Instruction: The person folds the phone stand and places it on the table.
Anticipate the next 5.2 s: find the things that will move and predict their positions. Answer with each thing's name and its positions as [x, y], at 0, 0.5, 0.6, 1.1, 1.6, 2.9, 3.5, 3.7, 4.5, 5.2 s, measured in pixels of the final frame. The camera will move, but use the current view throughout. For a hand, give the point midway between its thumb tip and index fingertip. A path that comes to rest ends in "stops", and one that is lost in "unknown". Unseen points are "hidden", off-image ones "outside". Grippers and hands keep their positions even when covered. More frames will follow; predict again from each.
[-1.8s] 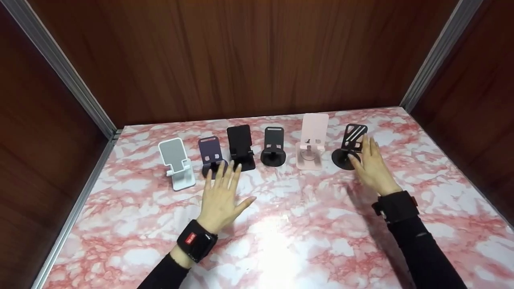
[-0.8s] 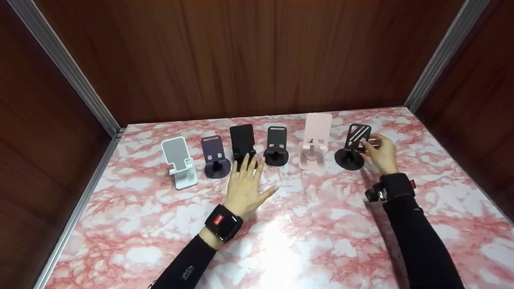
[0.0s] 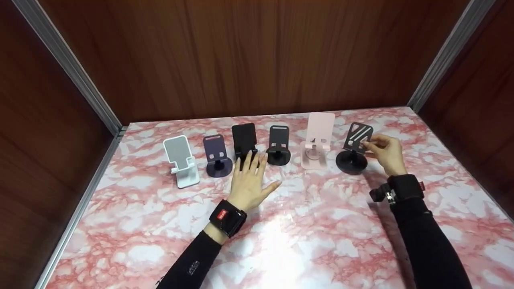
black round-base phone stand with diagonal slots: [355, 148] [354, 146] [352, 146] [325, 152] [304, 156] [292, 159] [289, 158] stops
left hand: [277, 165] [280, 164] [281, 164] [290, 162] [293, 164] [284, 165] [279, 160] [277, 159] stops
right hand: [367, 140] [368, 138] [366, 138] [339, 142] [318, 146] [309, 154] [306, 158] [306, 160] [303, 168] [304, 163]

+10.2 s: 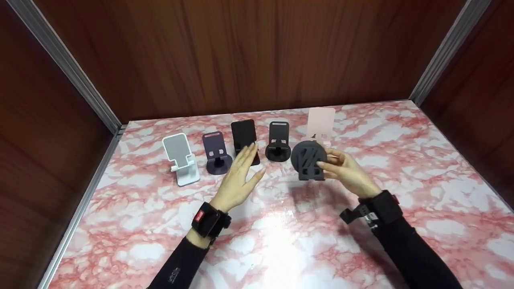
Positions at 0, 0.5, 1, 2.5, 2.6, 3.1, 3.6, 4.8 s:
black round-base phone stand with diagonal slots: [309, 160] [337, 159] [351, 158] [353, 154] [353, 155] [351, 156] [358, 155] [358, 155]
left hand: [264, 155] [242, 166] [227, 173] [221, 173] unknown
right hand: [320, 157] [349, 156] [363, 151] [368, 147] [368, 148] [365, 143] [347, 138] [335, 134]

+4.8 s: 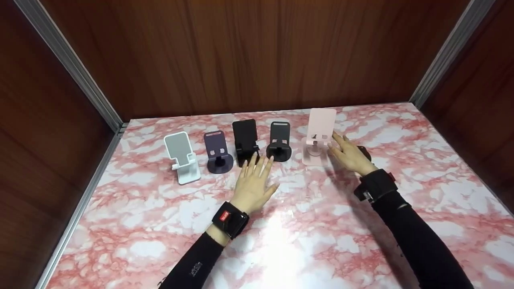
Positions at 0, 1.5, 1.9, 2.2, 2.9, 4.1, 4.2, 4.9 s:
pink folding phone stand: [319, 137] [320, 139] [319, 143] [317, 144] [297, 149] [291, 157] [291, 158] [286, 156]
right hand: [335, 135] [332, 136] [333, 137] [331, 139] [314, 146] [308, 154] [308, 155] [304, 158]

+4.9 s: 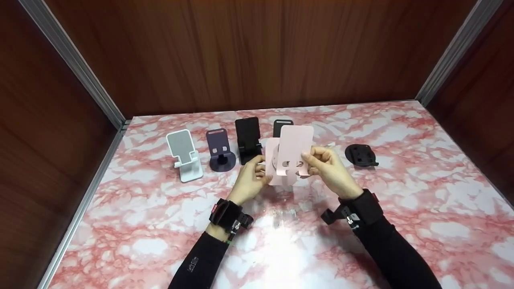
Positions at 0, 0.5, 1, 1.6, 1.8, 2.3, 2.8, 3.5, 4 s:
left hand: [275, 168] [270, 160] [267, 155] [266, 153] [267, 153] [269, 158] [271, 158] [273, 161] [270, 154]
right hand: [308, 157] [302, 160] [299, 164] [296, 168] [296, 168] [297, 166] [299, 153] [299, 154] [297, 158]

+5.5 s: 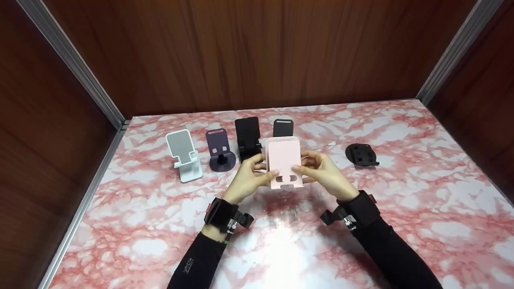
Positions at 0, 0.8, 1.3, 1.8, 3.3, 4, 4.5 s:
pink folding phone stand: [284, 162] [283, 163] [290, 160] [312, 155] [327, 152] stops
left hand: [281, 163] [281, 165] [276, 152] [264, 150] [256, 160] stops
right hand: [297, 161] [295, 161] [304, 158] [323, 151] [340, 143] [342, 150] [337, 139]

